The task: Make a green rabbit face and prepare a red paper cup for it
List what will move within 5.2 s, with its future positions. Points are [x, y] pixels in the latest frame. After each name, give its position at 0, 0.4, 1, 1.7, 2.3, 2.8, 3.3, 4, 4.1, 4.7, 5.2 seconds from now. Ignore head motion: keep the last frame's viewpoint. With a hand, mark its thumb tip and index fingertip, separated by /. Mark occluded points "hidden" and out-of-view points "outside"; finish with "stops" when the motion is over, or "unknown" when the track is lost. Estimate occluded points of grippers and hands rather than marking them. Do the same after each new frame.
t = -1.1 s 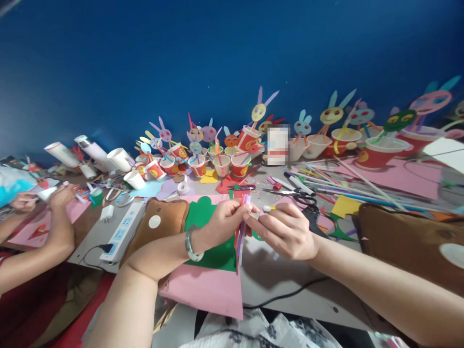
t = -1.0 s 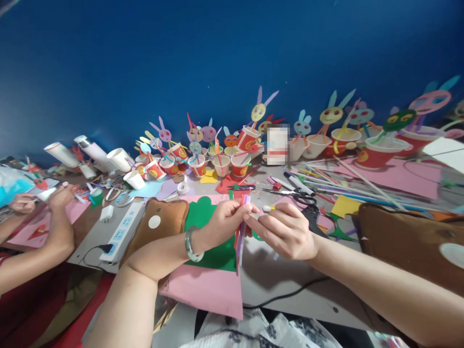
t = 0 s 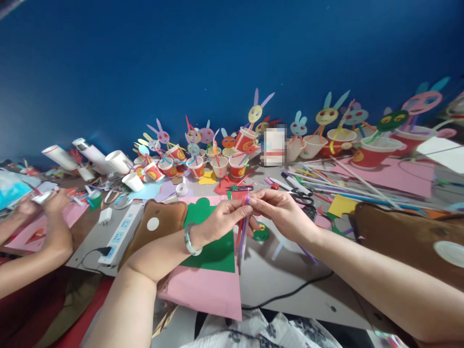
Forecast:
bundle of pink and purple straws: [243, 230] [243, 231] [243, 239] [240, 225] [242, 210] [243, 210] [238, 213] [239, 230] [239, 231] [243, 231] [247, 229]
left hand: [253, 207]/[262, 215] [255, 208]/[261, 220] [258, 216]/[261, 227] [256, 208]/[252, 220] [253, 204]/[247, 216] [253, 204]/[247, 215] [250, 201]/[249, 212] [255, 205]/[263, 214] [255, 206]/[264, 215] [256, 209]/[263, 217] [262, 214]/[263, 216]
right hand: [249, 199]/[251, 208] [248, 200]/[249, 207] [247, 201]/[250, 208] [246, 200]/[249, 205] [245, 203]/[241, 190] [243, 207]/[237, 194] [239, 214]/[236, 187] [243, 198]/[245, 209] [243, 198]/[245, 209] [244, 199]/[243, 206] [247, 201]/[244, 208]

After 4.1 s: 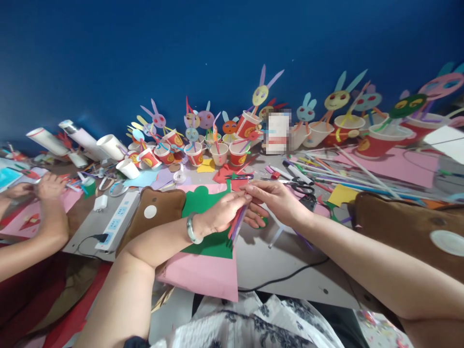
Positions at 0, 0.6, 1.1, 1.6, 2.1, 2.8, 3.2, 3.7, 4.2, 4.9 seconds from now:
bundle of pink and purple straws: [239, 219] [243, 220] [248, 218] [244, 228] [241, 226] [245, 227] [245, 224] [248, 233] [244, 227] [238, 219]
roll of clear tape: [178, 177] [178, 177] [178, 177] [178, 177] [178, 177] [178, 177] [178, 177] [178, 177] [185, 172] [233, 180]
left hand: [257, 194]/[265, 203] [258, 197]/[264, 205] [264, 202]/[264, 205] [256, 201]/[258, 207] [251, 200]/[252, 208] [254, 209]/[255, 215] [251, 208]/[254, 213] [254, 202]/[256, 208] unknown
right hand: [245, 186]/[246, 197] [246, 187]/[244, 194] [250, 189]/[245, 196] [243, 195]/[244, 204] [249, 188]/[246, 191] [294, 187]/[287, 181] [311, 161]/[305, 146] [198, 193]/[195, 189] [183, 185]/[184, 178] [241, 189]/[240, 186]

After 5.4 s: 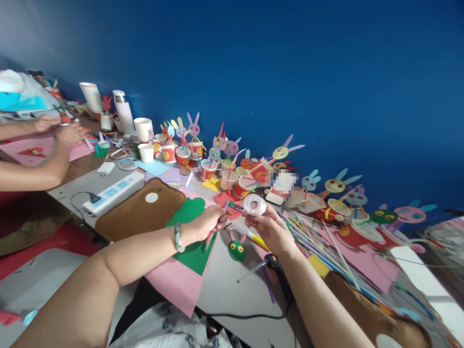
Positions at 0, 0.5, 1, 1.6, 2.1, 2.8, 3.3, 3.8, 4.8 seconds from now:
bundle of pink and purple straws: [216, 225] [216, 218] stops
roll of clear tape: [254, 205] [244, 212] [238, 214] [235, 218] stops
left hand: [229, 209]/[229, 213] [233, 203]/[227, 213] [237, 213]/[226, 223] [239, 219]/[231, 225] [241, 219]/[231, 226] [240, 213]/[224, 223] [239, 214]/[224, 224] [239, 213]/[223, 223] [237, 209]/[222, 218]
right hand: [255, 215]/[253, 210] [245, 222]/[245, 219] [238, 227]/[237, 221] [235, 227]/[237, 229] [234, 226]/[240, 231] [234, 227]/[239, 228] stops

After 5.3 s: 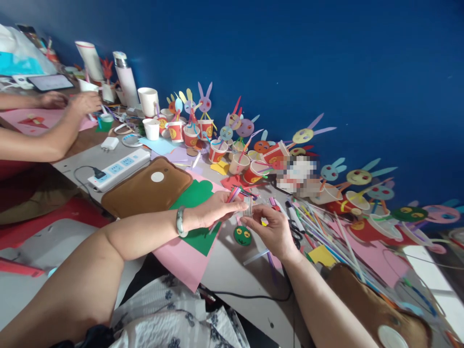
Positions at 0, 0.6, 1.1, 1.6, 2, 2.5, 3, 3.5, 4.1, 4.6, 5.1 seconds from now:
roll of clear tape: [247, 206] [249, 205] [251, 206] [249, 208] [248, 211] [246, 214] [250, 216] [249, 214] [248, 213] stops
left hand: [252, 204]/[235, 212] [249, 200]/[230, 208] [248, 203]/[229, 208] [242, 205]/[227, 208] [242, 207]/[228, 208] [244, 204]/[232, 206] [253, 213]/[244, 208] [251, 212]/[243, 213] [249, 217]/[242, 217] [246, 216]/[243, 217] [244, 212]/[242, 215]
right hand: [241, 216]/[247, 217] [244, 214]/[251, 215] [244, 214]/[249, 217] [243, 217]/[250, 220] [241, 219]/[253, 223] [243, 221]/[255, 225] [247, 221]/[256, 224] [247, 218]/[250, 219] [253, 212]/[247, 205] [251, 212]/[249, 205] [248, 212]/[250, 208]

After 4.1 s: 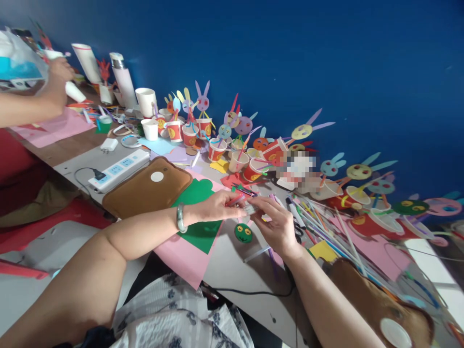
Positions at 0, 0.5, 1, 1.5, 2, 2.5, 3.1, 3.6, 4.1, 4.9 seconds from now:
left hand: [249, 214]/[242, 214] [246, 213]/[243, 214] [244, 209]/[242, 213] [243, 207]/[239, 213] [244, 206]/[236, 211] [244, 205]/[237, 211] [252, 209]/[238, 214] [252, 208]/[240, 213] [247, 212]/[239, 211] [240, 214]/[241, 213]

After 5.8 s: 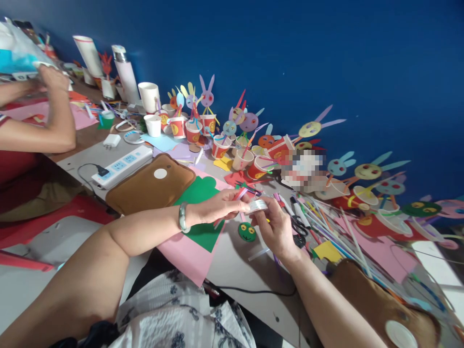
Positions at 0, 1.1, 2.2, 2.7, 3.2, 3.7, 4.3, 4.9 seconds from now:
left hand: [252, 207]/[247, 208] [250, 201]/[241, 208] [247, 204]/[239, 205] [255, 207]/[239, 210] [256, 208]/[246, 212] [258, 206]/[247, 211] [255, 199]/[238, 208] [259, 205]/[234, 213]
right hand: [256, 207]/[253, 206] [255, 209]/[252, 207] [253, 211]/[251, 205] [253, 203]/[251, 210] [253, 202]/[251, 210] [254, 201]/[251, 211] [256, 200]/[251, 208] [258, 197]/[251, 212]

